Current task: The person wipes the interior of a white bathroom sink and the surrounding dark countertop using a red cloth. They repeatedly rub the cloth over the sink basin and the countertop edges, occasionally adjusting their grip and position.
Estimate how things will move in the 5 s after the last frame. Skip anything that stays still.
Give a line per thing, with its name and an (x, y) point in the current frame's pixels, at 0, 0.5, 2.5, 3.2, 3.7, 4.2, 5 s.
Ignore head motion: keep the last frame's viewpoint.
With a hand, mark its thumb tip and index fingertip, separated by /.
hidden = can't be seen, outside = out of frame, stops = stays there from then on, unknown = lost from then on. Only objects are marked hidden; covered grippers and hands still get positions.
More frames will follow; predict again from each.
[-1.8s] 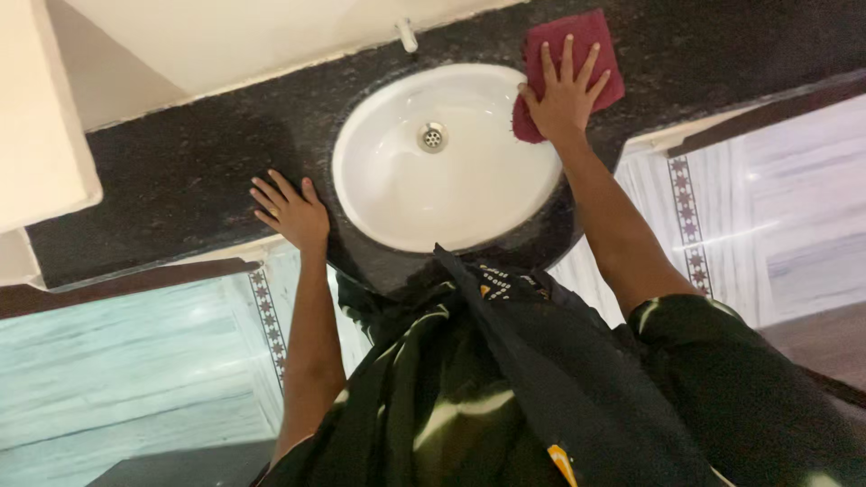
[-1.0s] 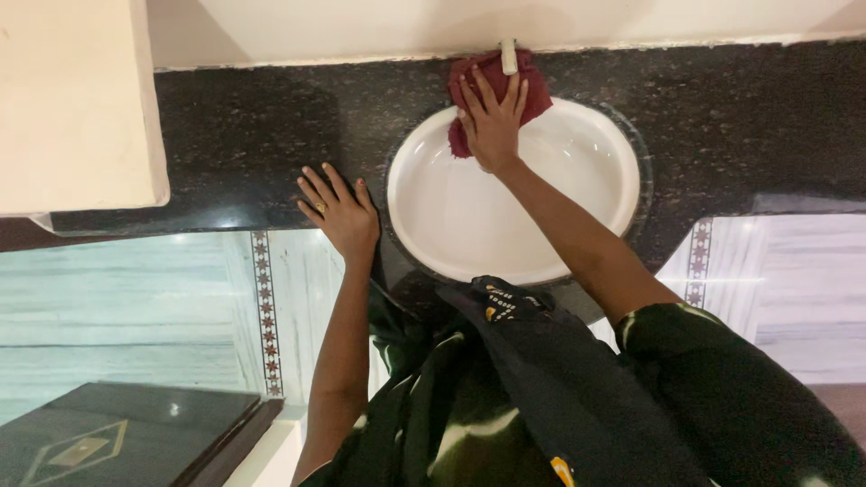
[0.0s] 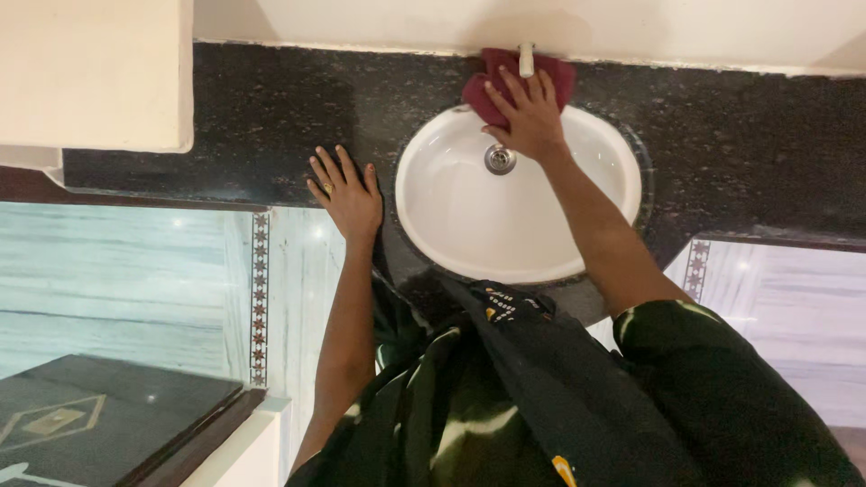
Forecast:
red cloth: (520, 87) (645, 166) (624, 194) (635, 238) hidden hidden (651, 211)
right hand: (484, 129)/(488, 82) (590, 169)/(645, 136) (600, 175)/(618, 161) (609, 222)/(654, 197) unknown

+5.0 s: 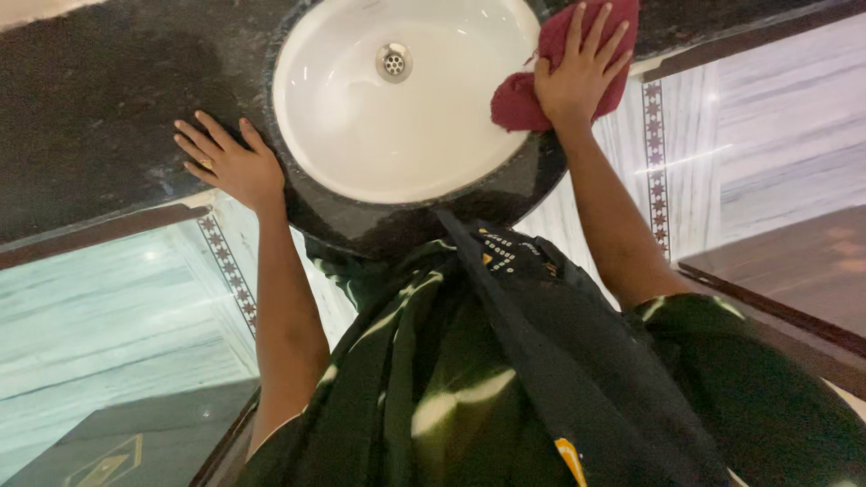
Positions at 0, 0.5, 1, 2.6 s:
red cloth: (571, 68) (557, 83) (543, 99) (552, 69)

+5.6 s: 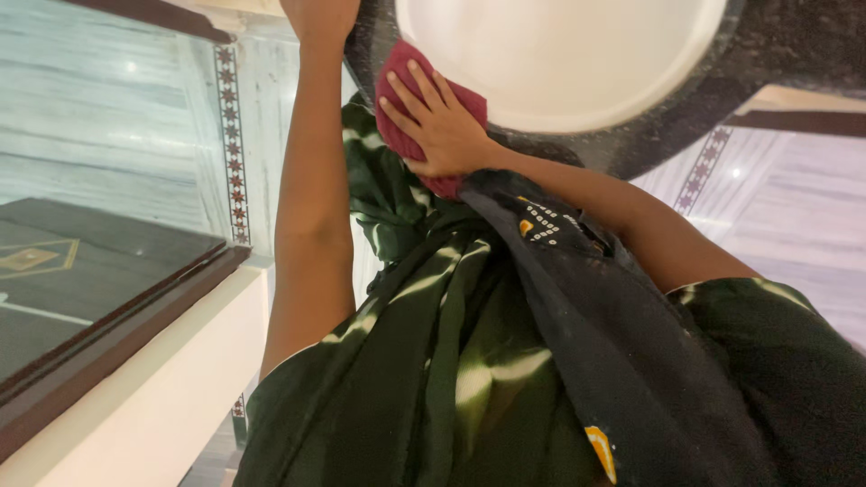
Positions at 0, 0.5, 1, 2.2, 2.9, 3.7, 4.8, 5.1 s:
red cloth: (428, 119) (382, 26) outside (622, 86) (364, 22) outside outside (369, 20)
right hand: (408, 163)/(384, 100) (349, 38)/outside outside (591, 107)/(646, 71) (407, 95)/(416, 13) (693, 77)/(706, 64) (635, 90)/(671, 60) (637, 99)/(669, 64)

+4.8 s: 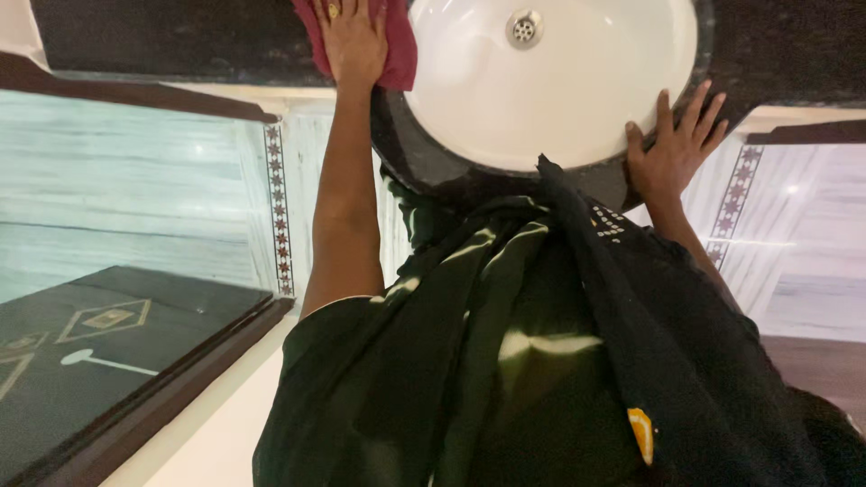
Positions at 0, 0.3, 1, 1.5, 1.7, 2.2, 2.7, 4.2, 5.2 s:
red cloth: (360, 35) (386, 91) (434, 94) (477, 84) (496, 80) (559, 109) (536, 155) (368, 68) (327, 8)
left hand: (381, 12)/outside (419, 95)/(409, 61) (462, 121)/(454, 80) (513, 98)/(502, 45) (534, 88)/(526, 42) (590, 126)/(600, 91) (559, 173)/(577, 150) (382, 84)/(363, 61) outside
right hand: (630, 131)/(660, 102) (633, 139)/(659, 107) (628, 138)/(656, 112) (617, 147)/(646, 119) (616, 149)/(645, 121) (622, 151)/(653, 122) (624, 143)/(651, 115) (625, 123)/(653, 93) (621, 120)/(649, 89)

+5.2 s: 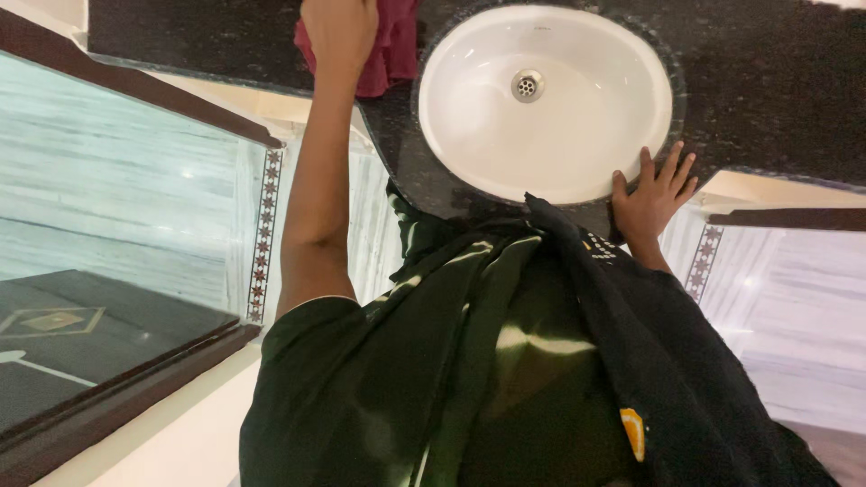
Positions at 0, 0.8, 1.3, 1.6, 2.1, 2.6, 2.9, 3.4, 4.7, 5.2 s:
red cloth: (363, 38) (411, 65) (378, 38) (379, 35) (379, 35) (369, 20) (380, 11) (480, 1) (701, 149) (612, 205)
left hand: outside (377, 49)/(366, 46) (293, 21)/(266, 20) (279, 34)/(253, 24) (270, 25)/(240, 20) (266, 28)/(244, 29) (262, 33)/(246, 33) (266, 34)/(253, 32) (298, 21)/(278, 24) (310, 38)/(279, 21)
right hand: (617, 176)/(644, 151) (618, 174)/(644, 152) (619, 170)/(646, 147) (625, 172)/(651, 149) (453, 86)/(471, 39) (322, 36)/outside (350, 17)/outside (454, 5)/outside (670, 138)/(708, 108) (570, 208)/(592, 188)

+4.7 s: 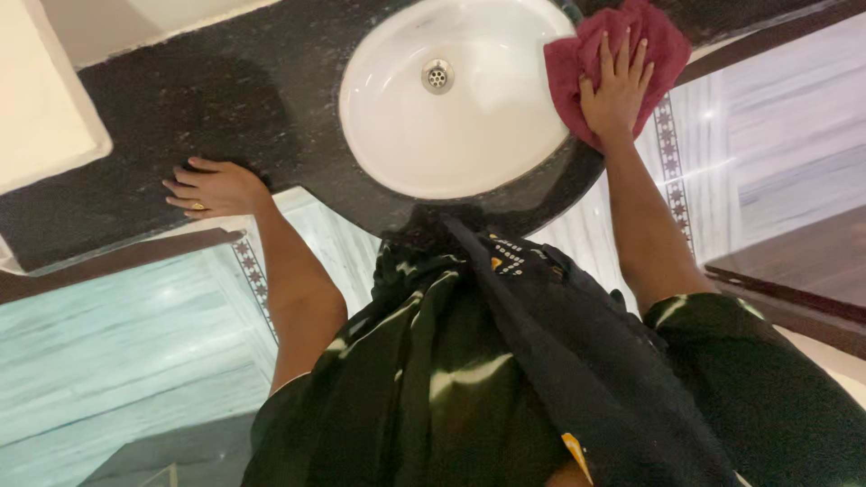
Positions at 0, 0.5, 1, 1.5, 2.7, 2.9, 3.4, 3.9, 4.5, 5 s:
red cloth: (617, 70) (559, 169) (421, 207) (346, 124) (555, 138) (559, 126) (512, 99) (430, 129) (479, 210) (568, 159)
left hand: (191, 162)/(176, 171) (210, 170)/(174, 171) (241, 141)/(211, 129) (241, 145)/(215, 132) (250, 137)/(217, 136) (258, 130)/(220, 134) (260, 131)/(223, 136) (263, 132)/(225, 136) (250, 133)/(210, 134) (248, 133)/(207, 137)
right hand: (582, 80)/(603, 35) (522, 196)/(532, 167) (393, 247)/(384, 200) (312, 123)/(341, 76) (524, 164)/(532, 142) (524, 152)/(535, 126) (480, 109)/(493, 76) (405, 156)/(403, 140) (452, 221)/(466, 187) (545, 163)/(582, 133)

